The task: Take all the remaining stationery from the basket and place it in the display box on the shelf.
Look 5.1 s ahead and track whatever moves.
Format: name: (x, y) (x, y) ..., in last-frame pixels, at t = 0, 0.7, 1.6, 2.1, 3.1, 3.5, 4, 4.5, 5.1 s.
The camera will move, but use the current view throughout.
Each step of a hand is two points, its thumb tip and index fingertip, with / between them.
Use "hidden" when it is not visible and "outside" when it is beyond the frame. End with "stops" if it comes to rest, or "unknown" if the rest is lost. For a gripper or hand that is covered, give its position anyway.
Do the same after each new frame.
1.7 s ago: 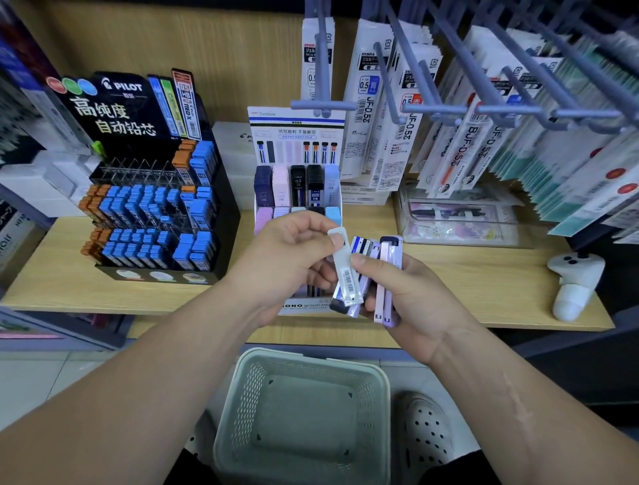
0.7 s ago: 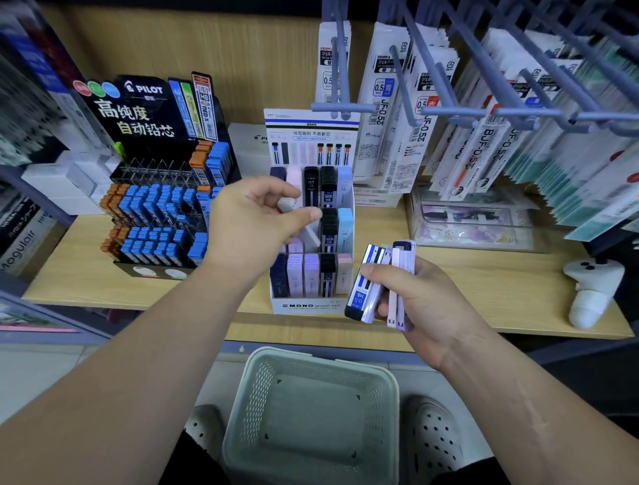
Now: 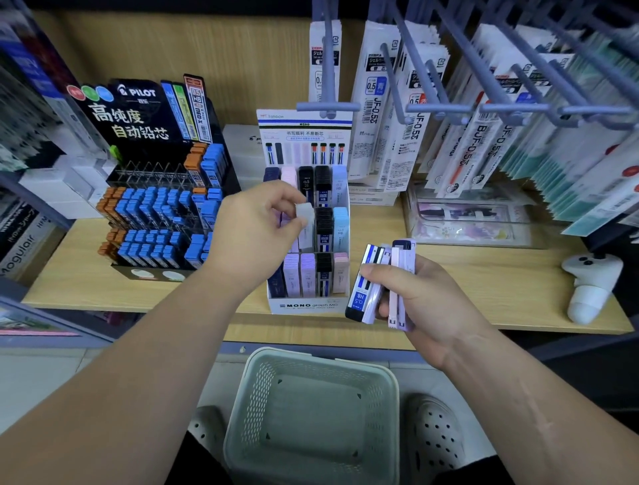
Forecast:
blue, white and black striped lead case: (364, 282) (365, 284) (375, 270) (374, 250) (325, 278) (325, 279) hidden hidden (324, 276)
pale grey pencil lead case: hidden hidden hidden hidden hidden hidden (360, 289) (349, 278) (345, 268)
lavender pencil lead case: hidden hidden hidden (387, 277) (389, 280) (386, 284) (371, 298) (365, 296) (372, 291)
left hand: (304, 217)/(304, 201) (306, 222)/(306, 211) (330, 223)/(324, 205) (352, 278)/(364, 249) (319, 272)/(328, 262) (322, 277)/(327, 272) (365, 255)/(373, 253) (341, 253)/(350, 248) (341, 248)/(339, 241)
right hand: (359, 270)/(364, 266) (359, 271)/(364, 269) (369, 256)/(376, 257) (380, 243)/(383, 247) (377, 258)/(383, 260) (374, 264)/(378, 265) (354, 282)/(344, 277) (354, 284)/(359, 281) (360, 277)/(360, 269)

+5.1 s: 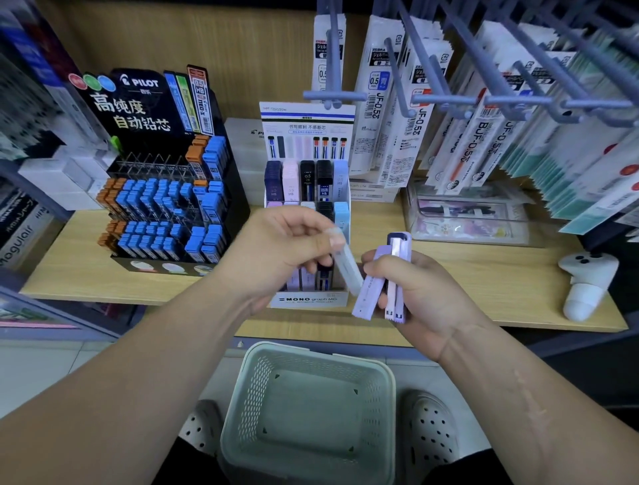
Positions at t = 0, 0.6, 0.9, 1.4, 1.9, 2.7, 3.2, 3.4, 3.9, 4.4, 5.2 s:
pale grey pencil lead case: (345, 261) (306, 224) stops
lavender pencil lead case: (372, 284) (379, 283) (377, 281) (371, 280) (366, 280) (329, 283) (272, 269) (290, 273) (307, 272) (307, 269) (307, 263)
lavender pencil lead case: hidden hidden hidden hidden hidden hidden hidden hidden hidden (397, 291) (367, 296)
left hand: (342, 241)/(340, 235) (305, 214)/(305, 210) (310, 217)/(305, 209) (310, 219)/(311, 210) (316, 213)/(314, 205) (320, 254)/(326, 249) (260, 245)/(265, 238) (285, 255)/(284, 253) (304, 273)/(302, 269) (389, 309)/(364, 311) (324, 302)/(339, 294)
right hand: (361, 270)/(360, 263) (374, 267)/(372, 260) (372, 269)/(370, 260) (365, 267)/(369, 253) (359, 271)/(372, 266) (337, 286)/(356, 276) (334, 288)/(354, 282) (339, 281)/(358, 277) (342, 284)/(358, 277) (397, 228)/(396, 254) (382, 239)/(400, 249)

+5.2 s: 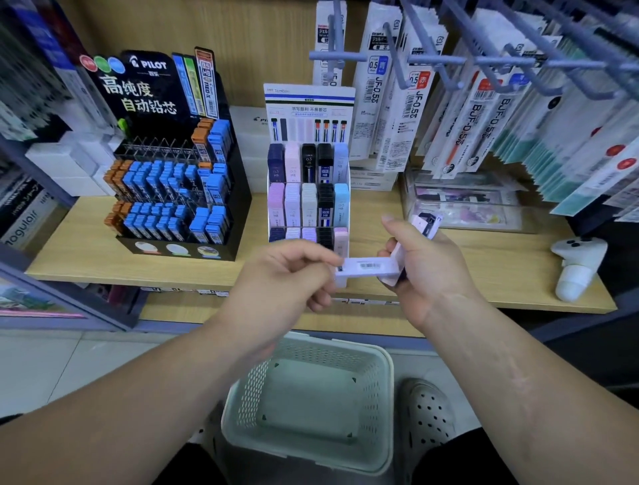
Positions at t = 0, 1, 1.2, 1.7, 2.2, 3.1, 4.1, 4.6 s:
lavender pencil lead case: (366, 266) (306, 249) (310, 248) (309, 248) stops
pale pink pencil lead case: (399, 259) (397, 261) (392, 265) (406, 268) (399, 266) (363, 245) (341, 250) (340, 251)
navy pencil lead case: hidden (409, 255) (404, 256) (417, 259) (412, 258) (386, 255) (420, 266) (411, 266)
lavender pencil lead case: hidden hidden hidden hidden hidden (401, 229) (433, 238) (423, 242)
left hand: (325, 273)/(339, 264) (303, 250)/(300, 240) (313, 247)/(305, 242) (314, 242)/(303, 238) (341, 242)/(327, 250) (351, 263)/(345, 264) (341, 238)/(349, 234) (339, 240)/(342, 234)
right hand: (381, 214)/(398, 225) (370, 227)/(389, 238) (366, 226)/(387, 242) (379, 228)/(393, 242) (379, 220)/(387, 240) (368, 219)/(363, 241) (403, 236)/(405, 253) (400, 250)/(379, 256)

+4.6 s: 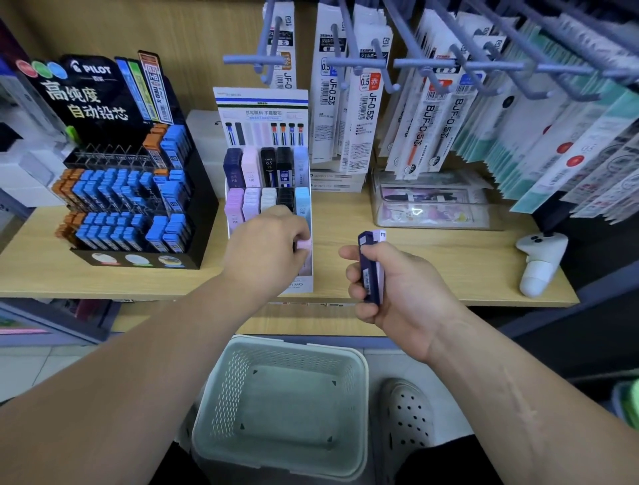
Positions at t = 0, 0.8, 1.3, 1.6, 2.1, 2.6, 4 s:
navy pencil lead case: (369, 269) (299, 251) (201, 262) (208, 277) (199, 274) (198, 282) (226, 255)
lavender pencil lead case: (380, 245) (340, 257) (324, 258) (295, 249) (268, 253) (257, 253) hidden
left hand: (301, 245)/(304, 238) (275, 223)/(283, 225) (202, 228)/(210, 219) (211, 244)/(211, 236) (201, 241)/(207, 234) (200, 249)/(200, 241) (204, 260)/(216, 224)
right hand: (357, 254)/(338, 260) (310, 254)/(304, 260) (321, 221)/(303, 241) (287, 224)/(282, 225) (274, 236)/(269, 219) (256, 246)/(249, 237) (239, 238)/(227, 228)

